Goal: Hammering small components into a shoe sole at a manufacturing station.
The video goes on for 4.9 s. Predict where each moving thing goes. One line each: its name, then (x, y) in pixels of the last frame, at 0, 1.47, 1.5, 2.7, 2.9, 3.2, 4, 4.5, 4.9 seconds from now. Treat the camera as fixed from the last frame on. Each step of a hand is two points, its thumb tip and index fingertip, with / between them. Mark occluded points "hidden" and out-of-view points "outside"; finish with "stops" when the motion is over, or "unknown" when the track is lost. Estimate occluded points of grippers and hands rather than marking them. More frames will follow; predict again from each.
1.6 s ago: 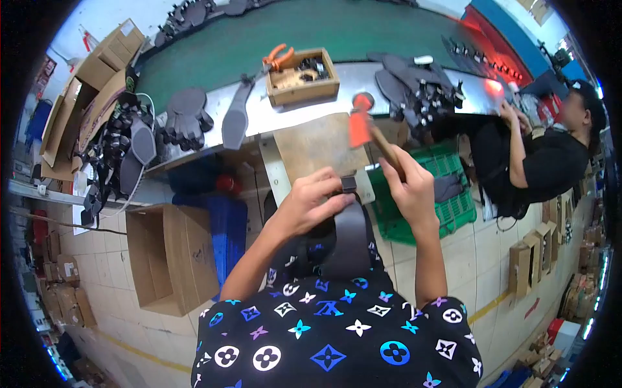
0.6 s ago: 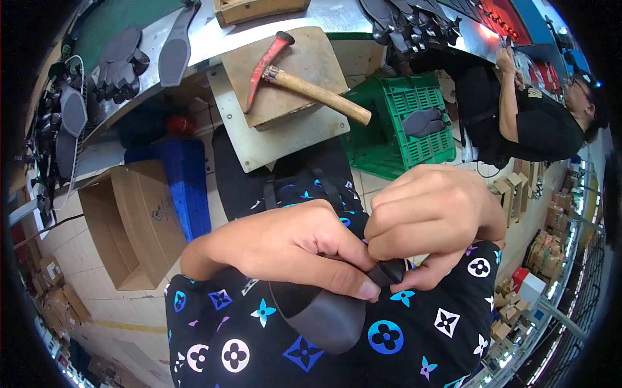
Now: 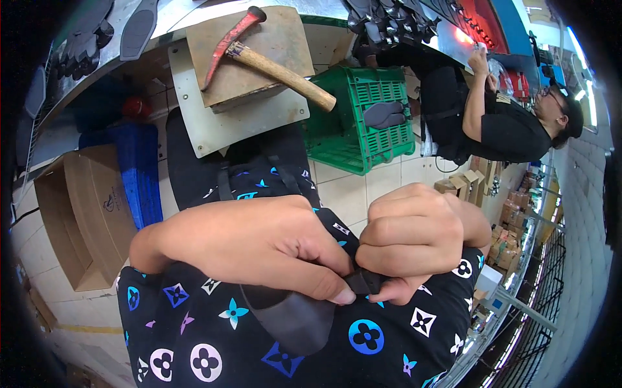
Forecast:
red-headed hammer with wooden handle: (262, 64) (262, 64) (262, 64) (262, 64) (262, 64) (262, 64) (367, 146) (406, 125) (367, 23)
dark heeled shoe sole: (303, 315) (310, 231) (308, 223) (100, 18) stops
dark heeled shoe sole: hidden hidden hidden hidden hidden outside (245, 75) stops
left hand: (344, 297)/(321, 292) (314, 187)/(311, 174) (312, 180)/(309, 169) (143, 59)/(140, 58) (128, 102)/(124, 98) (279, 54)/outside outside outside (283, 6)/(281, 0)
right hand: (368, 289)/(365, 255) (313, 159)/(293, 138) (309, 152)/(291, 139) (421, 17)/(424, 22) (448, 4)/(450, 7) (415, 7)/outside (346, 137)/(342, 141) (379, 110)/(376, 105) (310, 20)/(304, 10)

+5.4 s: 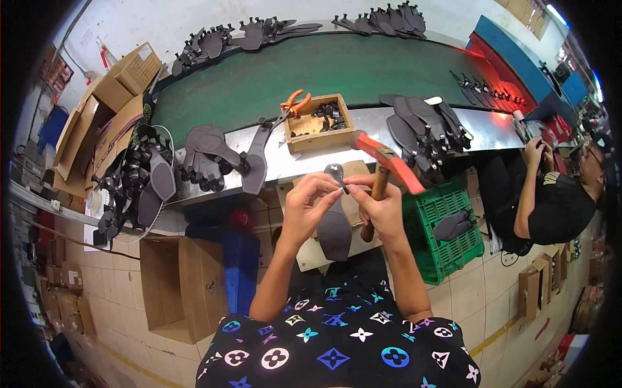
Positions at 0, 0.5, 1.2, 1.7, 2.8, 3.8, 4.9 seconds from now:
red-headed hammer with wooden handle: (379, 184) (385, 192) (361, 172) (343, 178) (386, 194) (347, 218) (347, 218)
dark heeled shoe sole: (333, 221) (333, 221) (340, 228) (342, 229) (340, 226) (343, 295) (355, 292)
small black heel tip: (344, 187) (348, 197) (336, 178) hidden (333, 183) (359, 263) (370, 273)
left hand: (340, 193)/(336, 189) (343, 207)/(340, 205) (342, 185)/(336, 172) (333, 187)/(331, 176) (335, 200)/(315, 160) (354, 277)/(357, 285) (361, 285)/(369, 281)
right hand: (352, 188)/(350, 184) (358, 200)/(356, 195) (346, 176)/(345, 167) (343, 187)/(342, 175) (376, 206)/(379, 196) (367, 266)/(353, 253) (374, 278)/(348, 263)

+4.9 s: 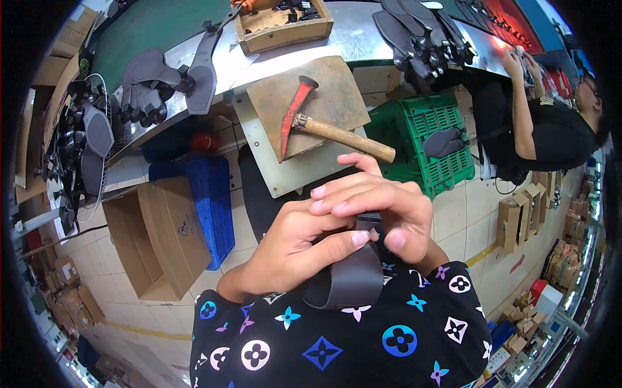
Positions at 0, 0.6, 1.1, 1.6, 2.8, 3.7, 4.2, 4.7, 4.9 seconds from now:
red-headed hammer with wooden handle: (326, 131) (326, 131) (326, 131) (326, 131) (406, 180) (460, 125) (398, 109) (341, 66) (337, 71)
dark heeled shoe sole: (356, 267) (233, 68) (122, 90) stops
dark heeled shoe sole: hidden hidden (422, 29) (403, 23) (333, 119) (333, 119) (333, 119) (323, 142) (323, 144)
small black heel tip: hidden hidden hidden hidden hidden (370, 125) (336, 115) (312, 79) (314, 81)
left hand: (359, 241)/(368, 231) (154, 89)/(157, 97) (146, 100)/(134, 103) (139, 136)/(132, 136) (273, 25)/(274, 18) (356, 140)/(357, 111) (328, 120)/(322, 96) (313, 87)/(308, 72) (315, 92)/(309, 76)
right hand: (380, 237)/(339, 213) (395, 151)/(392, 101) (444, 55)/(447, 51) (399, 36)/(411, 35) (391, 189)/(399, 197) (398, 144)/(392, 112) (348, 129)/(344, 113) (323, 79)/(320, 70) (327, 82)/(324, 68)

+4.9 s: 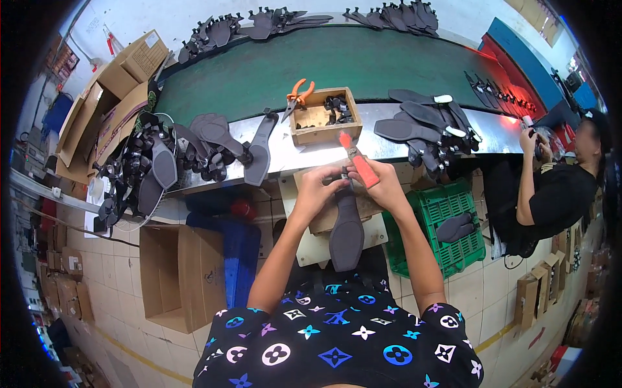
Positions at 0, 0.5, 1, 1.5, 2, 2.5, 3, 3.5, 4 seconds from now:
red-headed hammer with wooden handle: (362, 167) (355, 174) (372, 179) (435, 196) (368, 181) (357, 200) stops
dark heeled shoe sole: (346, 225) (347, 227) (347, 223) (344, 222) (345, 273) (352, 298) (356, 290) (258, 137) (209, 135)
small black heel tip: (344, 174) (343, 175) (341, 176) (340, 177) (352, 224) (361, 255) (358, 250) hidden hidden
left hand: (344, 183)/(340, 169) (342, 180)/(339, 167) (345, 186)/(342, 170) (343, 194)/(324, 148) (351, 238)/(356, 238) (362, 269)/(371, 286) (358, 259)/(371, 273) (195, 134)/(203, 139) (201, 157)/(183, 164)
right hand: (353, 175)/(352, 164) (357, 177)/(356, 166) (375, 195)/(378, 185) (402, 209)/(406, 184) (370, 192)/(371, 175) (374, 241)/(339, 249) (353, 254)/(335, 248) (387, 201)/(374, 189) (439, 128)/(444, 128)

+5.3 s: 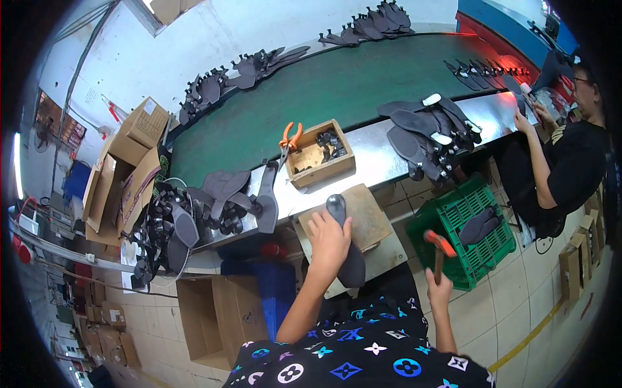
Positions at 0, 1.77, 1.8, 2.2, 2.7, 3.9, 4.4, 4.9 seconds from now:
red-headed hammer with wooden handle: (438, 260) (453, 236) (454, 237) (425, 231) (397, 232) (338, 212) (360, 218) (420, 217)
dark heeled shoe sole: (346, 244) (334, 248) (334, 248) (334, 248) (334, 248) (355, 257) stops
small black heel tip: hidden (343, 236) (343, 236) (348, 235) (360, 260) hidden hidden (341, 218)
left hand: (347, 214)/(323, 207) (317, 232)/(313, 223) (323, 237)/(318, 226) (342, 244)/(344, 235) (348, 274)/(358, 268) (338, 220)/(333, 213) (340, 218)/(340, 209) (351, 230)/(314, 191)
right hand: (429, 271)/(433, 284) (405, 238)/(398, 238) (411, 238)/(404, 238) (395, 244)/(392, 239) (364, 264)/(363, 255) (348, 221)/(346, 211) (369, 240)/(371, 230) (394, 247)/(394, 238)

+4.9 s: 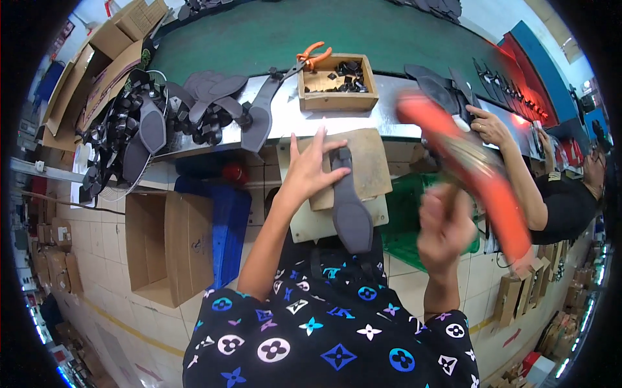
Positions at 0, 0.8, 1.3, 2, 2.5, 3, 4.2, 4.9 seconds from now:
red-headed hammer with wooden handle: (457, 184) (365, 175) (365, 175) (365, 175) (365, 175) (390, 204) (449, 143) (361, 124)
dark heeled shoe sole: (349, 202) (369, 276) (367, 280) (209, 92) (217, 89) stops
dark heeled shoe sole: hidden hidden hidden (456, 103) (397, 147) (327, 186) (357, 199) (340, 196)
small black heel tip: (343, 154) (374, 227) (374, 236) hidden hidden hidden hidden hidden
small black heel tip: hidden hidden hidden hidden hidden hidden (392, 151) (341, 138)
left hand: (350, 171)/(322, 116) (375, 244)/(378, 257) (378, 252)/(381, 263) (216, 113)/(202, 107) (372, 136)/(372, 102) (336, 152)/(311, 120) (365, 173)/(387, 164) (341, 148)/(338, 134)
right hand: (425, 206)/(422, 196) (376, 212)/(361, 191) (390, 235)/(357, 238) (475, 138)/(484, 132) (424, 103)/(420, 97) (380, 209)/(389, 210) (400, 162)/(396, 148) (348, 145)/(348, 133)

